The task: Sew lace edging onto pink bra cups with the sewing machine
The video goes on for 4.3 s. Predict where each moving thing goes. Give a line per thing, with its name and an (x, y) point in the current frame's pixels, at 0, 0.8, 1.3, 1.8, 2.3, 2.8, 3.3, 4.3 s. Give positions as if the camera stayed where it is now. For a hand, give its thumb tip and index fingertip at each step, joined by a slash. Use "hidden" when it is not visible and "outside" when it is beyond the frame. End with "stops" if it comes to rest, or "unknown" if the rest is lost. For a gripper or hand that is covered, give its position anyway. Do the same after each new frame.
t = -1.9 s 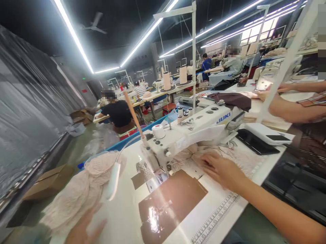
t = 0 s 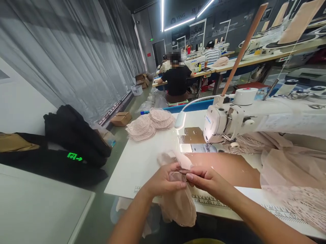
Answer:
black thread snips: (184, 172) (265, 175) stops
pink pad with sheer mesh: (174, 161) (198, 155) (163, 164) (142, 148) stops
pink lace bra cup: (179, 205) (215, 217) (213, 207) (212, 198) (219, 216) (215, 195) (209, 186) (206, 194)
left hand: (188, 185)/(189, 169) (204, 167)/(207, 159) (159, 172)/(167, 170) (189, 188)/(196, 190) (211, 211)/(200, 168) (199, 177)/(198, 192) (175, 165)/(193, 178) (199, 191)/(199, 187)
right hand: (187, 175)/(190, 186) (202, 198)/(199, 202) unknown

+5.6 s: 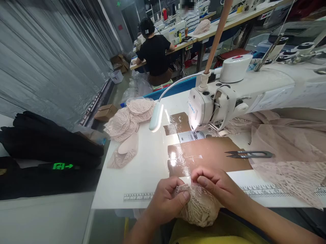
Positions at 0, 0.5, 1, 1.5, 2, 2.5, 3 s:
pink lace bra cup: (198, 203) (200, 205) (203, 206) (206, 205) (158, 149) (181, 149) (185, 150)
left hand: (188, 192)/(183, 196) (196, 202)/(186, 192) (196, 195)/(185, 194) (204, 194)/(199, 196) (157, 141)/(156, 148) (200, 154)/(197, 157) (196, 146)/(200, 141)
right hand: (197, 178)/(195, 185) (193, 186)/(198, 194) (195, 186)/(199, 193) (203, 187)/(212, 193) (221, 152)/(219, 158) (207, 150)/(202, 154) (213, 146)/(199, 145)

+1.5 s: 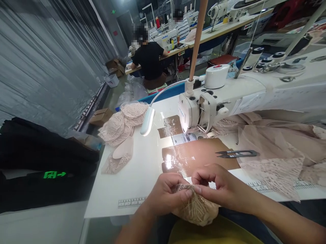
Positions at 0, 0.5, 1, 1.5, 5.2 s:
pink lace bra cup: (197, 205) (152, 152) (175, 151) (178, 153) hidden
left hand: (194, 194)/(190, 197) (150, 144)/(149, 151) (192, 155)/(190, 158) (188, 148)/(192, 143) unknown
right hand: (193, 188)/(202, 193) (209, 153)/(209, 158) (198, 151)/(195, 155) (204, 147)/(192, 147) unknown

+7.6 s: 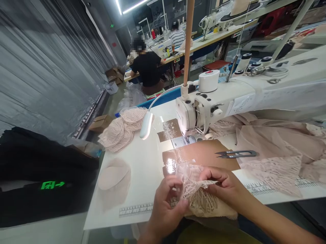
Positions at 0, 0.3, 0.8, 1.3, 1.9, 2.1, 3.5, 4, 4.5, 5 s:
pink lace bra cup: (203, 195) (209, 198) (193, 196) (193, 189) (198, 209) (197, 208) (155, 166) (174, 154) (175, 152) (174, 148)
left hand: (183, 194)/(181, 186) (169, 185)/(169, 179) (171, 193)/(179, 191) (204, 222)/(200, 217) (194, 210)/(194, 207) (194, 208)/(192, 205) (145, 150)/(144, 158) (192, 160)/(192, 162) (190, 149)/(193, 147) (187, 147)/(190, 146)
right hand: (201, 184)/(204, 189) (204, 187)/(209, 191) (205, 175)/(215, 190) (203, 167)/(204, 171) (193, 198)/(198, 207) (192, 189)/(201, 200) (211, 158)/(206, 157) (201, 150)/(195, 154) (202, 149)/(193, 150) (203, 149)/(191, 146)

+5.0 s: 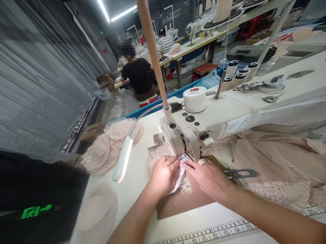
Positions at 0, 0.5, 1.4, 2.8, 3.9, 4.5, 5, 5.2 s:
pink lace bra cup: (166, 168) (163, 166) (180, 208) (187, 202) (168, 185) (167, 186) (167, 184) (167, 183)
left hand: (179, 169)/(183, 165) (175, 166)/(178, 157) (174, 177)/(176, 173) (178, 179)/(182, 163) (179, 181)/(180, 188) (179, 186)/(180, 190) (185, 194)/(192, 188) (186, 195)/(193, 187)
right hand: (198, 169)/(184, 164) (200, 170)/(184, 166) (196, 178)/(194, 186) (195, 170)/(184, 168) (198, 170)/(188, 173) (204, 191)/(193, 192) (213, 199)/(194, 195) (210, 198)/(194, 196)

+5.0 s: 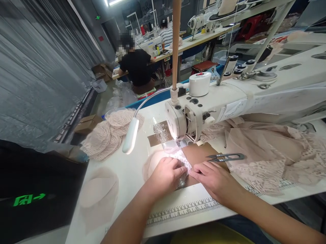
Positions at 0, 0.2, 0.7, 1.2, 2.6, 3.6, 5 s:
pink lace bra cup: (166, 166) (166, 166) (166, 166) (167, 166) (157, 148) (173, 170) (167, 156)
left hand: (183, 174)/(188, 169) (183, 175)/(189, 169) (181, 173)/(189, 167) (178, 165)/(184, 157) (172, 151)/(180, 146) (176, 159)/(178, 159) (173, 154)/(179, 149)
right hand: (206, 178)/(190, 175) (204, 177)/(190, 176) (202, 170)/(190, 170) (202, 170)/(193, 172) (194, 153)/(180, 150) (193, 151)/(184, 152) (191, 154)/(182, 153)

